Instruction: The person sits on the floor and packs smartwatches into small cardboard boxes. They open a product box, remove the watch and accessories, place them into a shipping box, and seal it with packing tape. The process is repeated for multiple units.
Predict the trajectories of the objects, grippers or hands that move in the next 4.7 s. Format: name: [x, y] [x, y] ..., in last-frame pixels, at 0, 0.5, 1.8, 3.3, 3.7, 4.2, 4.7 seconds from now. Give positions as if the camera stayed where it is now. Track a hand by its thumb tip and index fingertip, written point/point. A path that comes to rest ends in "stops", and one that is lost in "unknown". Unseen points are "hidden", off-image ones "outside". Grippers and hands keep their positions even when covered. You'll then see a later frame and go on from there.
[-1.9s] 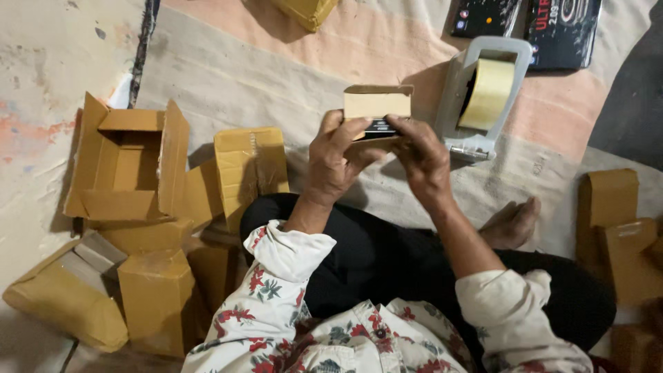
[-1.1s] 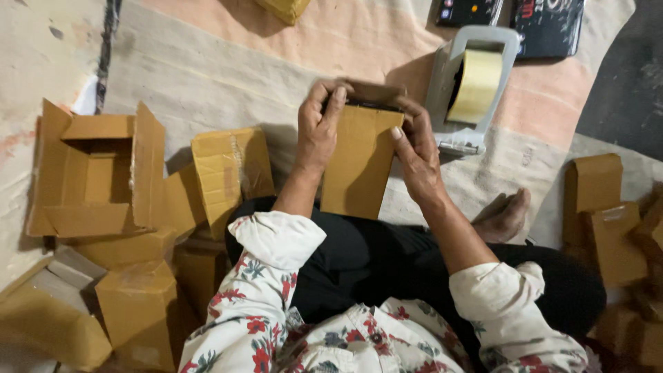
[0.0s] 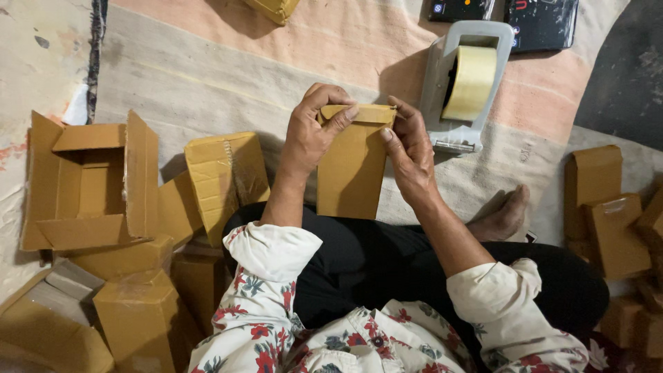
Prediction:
flat brown cardboard shipping box: [353, 162] [348, 160] [369, 162] [334, 151] [314, 152] [309, 173] [312, 138]
left hand: [358, 111]/[352, 101] [340, 99]/[341, 100] [406, 138]/[431, 101] [410, 123]/[458, 109] [388, 118]/[411, 81] [335, 184]/[317, 154] [319, 156]/[285, 142]
right hand: [383, 131]/[392, 101] [379, 140]/[389, 97] [462, 134]/[461, 142] [448, 168]/[444, 180] [429, 176]/[433, 185] [365, 187]/[361, 203] [338, 170]/[346, 188]

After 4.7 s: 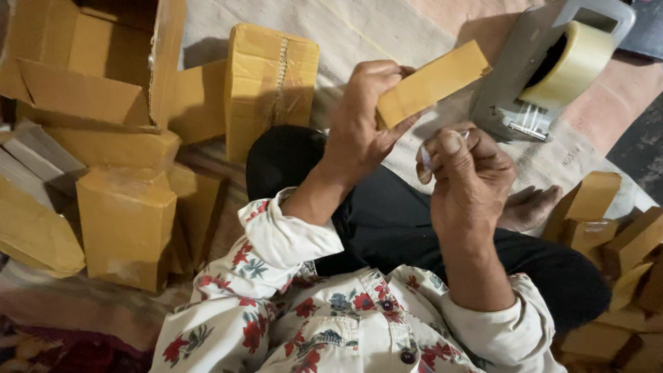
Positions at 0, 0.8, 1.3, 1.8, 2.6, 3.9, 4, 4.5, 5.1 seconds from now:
flat brown cardboard shipping box: [430, 86] [431, 97] [438, 98] [401, 87] [472, 108] [464, 101] [475, 95] [487, 99] [477, 100]
left hand: [425, 112]/[393, 79] [425, 116]/[409, 81] [396, 132]/[439, 79] [418, 63]/[380, 32] [405, 76]/[362, 8] [392, 74]/[407, 0] [398, 78]/outside [421, 71]/[421, 12] [390, 40]/[415, 28]
right hand: [453, 139]/[447, 162] [433, 112]/[434, 129] [416, 123]/[422, 132] [411, 134]/[418, 137] [503, 138]/[519, 115] [538, 161]/[591, 82] [554, 150]/[596, 88] [561, 134]/[591, 102] [536, 122]/[578, 93]

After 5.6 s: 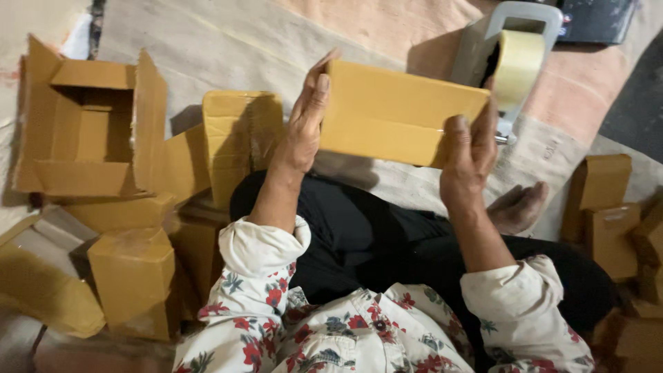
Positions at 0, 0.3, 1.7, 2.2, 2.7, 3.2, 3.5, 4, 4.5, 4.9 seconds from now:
flat brown cardboard shipping box: [402, 114] [379, 137] [353, 143] [356, 143] [362, 138] [375, 95] [376, 137] [388, 140] [375, 141] [384, 131]
left hand: [320, 83]/[336, 62] [392, 129]/[375, 62] [415, 151]/[437, 108] [419, 147]/[449, 102] [424, 140]/[445, 102] [366, 74]/[346, 65] [378, 147]/[357, 126] [364, 157]/[359, 122] [354, 176]/[377, 130] [395, 144]/[371, 117]
right hand: [458, 117]/[489, 84] [406, 143]/[458, 96] [476, 143]/[465, 158] [474, 148]/[463, 163] [449, 156]/[451, 167] [465, 161]/[454, 171] [418, 150]/[409, 163] [392, 150]/[392, 167] [372, 156]/[380, 172] [371, 155]/[377, 164]

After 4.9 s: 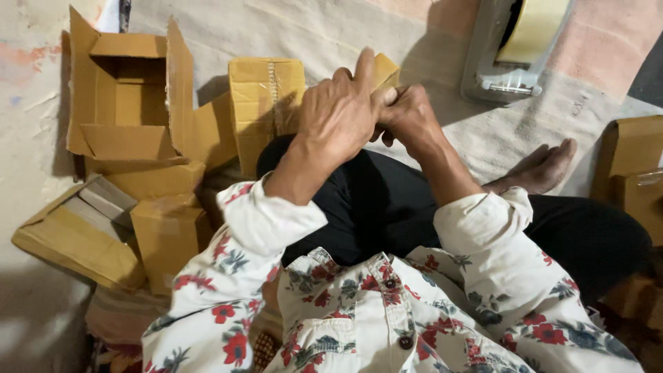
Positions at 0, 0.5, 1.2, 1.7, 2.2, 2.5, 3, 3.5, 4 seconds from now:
flat brown cardboard shipping box: [375, 81] [394, 42] [375, 49] [368, 46] [364, 48] [368, 42] [373, 40] [378, 34] [376, 32]
left hand: [386, 91]/[361, 65] [314, 20]/[330, 32] [356, 12]/outside [372, 20]/outside [364, 33]/outside [362, 32]/outside [368, 26]/outside [372, 18]/outside [371, 16]/outside
right hand: [364, 109]/[371, 119] [441, 94]/[478, 52] [400, 54]/[445, 10] [371, 29]/outside [367, 48]/outside [368, 42]/[393, 1] [372, 32]/outside [375, 22]/outside [373, 22]/[395, 1]

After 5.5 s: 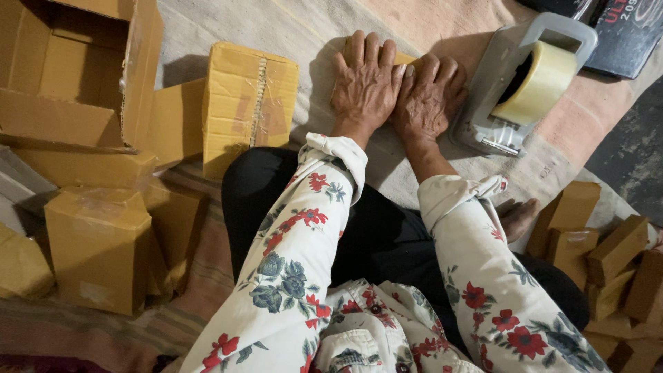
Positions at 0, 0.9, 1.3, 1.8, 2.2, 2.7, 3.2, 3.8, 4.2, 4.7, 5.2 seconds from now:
flat brown cardboard shipping box: [402, 81] [396, 82] [389, 113] [375, 132] [380, 109] [387, 145] outside [596, 248] [545, 257] stops
left hand: [404, 65]/[385, 49] [402, 58]/[380, 46] [376, 115]/[367, 68] [367, 87]/[336, 62] [379, 83]/[357, 75] [373, 80]/[334, 73] [404, 209]/[388, 187] [415, 152]/[396, 143] [429, 118]/[414, 115] [464, 75]/[453, 79] [450, 106]/[431, 106]
right hand: [404, 71]/[424, 61] [402, 69]/[419, 74] [389, 120]/[424, 78] [388, 149]/[404, 120] [386, 81]/[403, 74] [417, 132]/[441, 125] [658, 272]/[637, 263] [641, 106]/[631, 101] outside outside [532, 36]/[534, 9]

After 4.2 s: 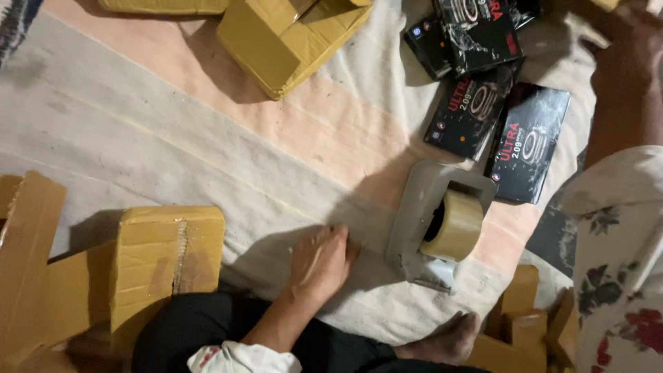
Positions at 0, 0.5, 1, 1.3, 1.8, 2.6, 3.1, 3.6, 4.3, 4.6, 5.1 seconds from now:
flat brown cardboard shipping box with open flap: hidden [467, 58] [204, 133] stops
black and white Ultra smartwatch box: [528, 143] [528, 143] [528, 143] [532, 115] [353, 195] [332, 201] [349, 190] [351, 183] [340, 209] [383, 200] [349, 197]
left hand: [352, 240]/[342, 235] [374, 203]/[369, 202] [371, 224]/[358, 221] [376, 222]/[360, 216] [335, 191]/[329, 185] [319, 183]/[311, 191] [318, 188]/[322, 181] [322, 185]/[324, 175] [341, 221]/[344, 197] [356, 265]/[372, 217] [343, 200]/[335, 205]
right hand: [593, 40]/[596, 13] [600, 134]/[626, 96] [417, 175]/[413, 157] [488, 152]/[546, 133] [399, 216]/[406, 197] [336, 215]/[333, 203] [372, 206]/[358, 197] [381, 203]/[371, 193] [388, 204]/[377, 189] [402, 203]/[363, 189] [349, 209]/[369, 177]

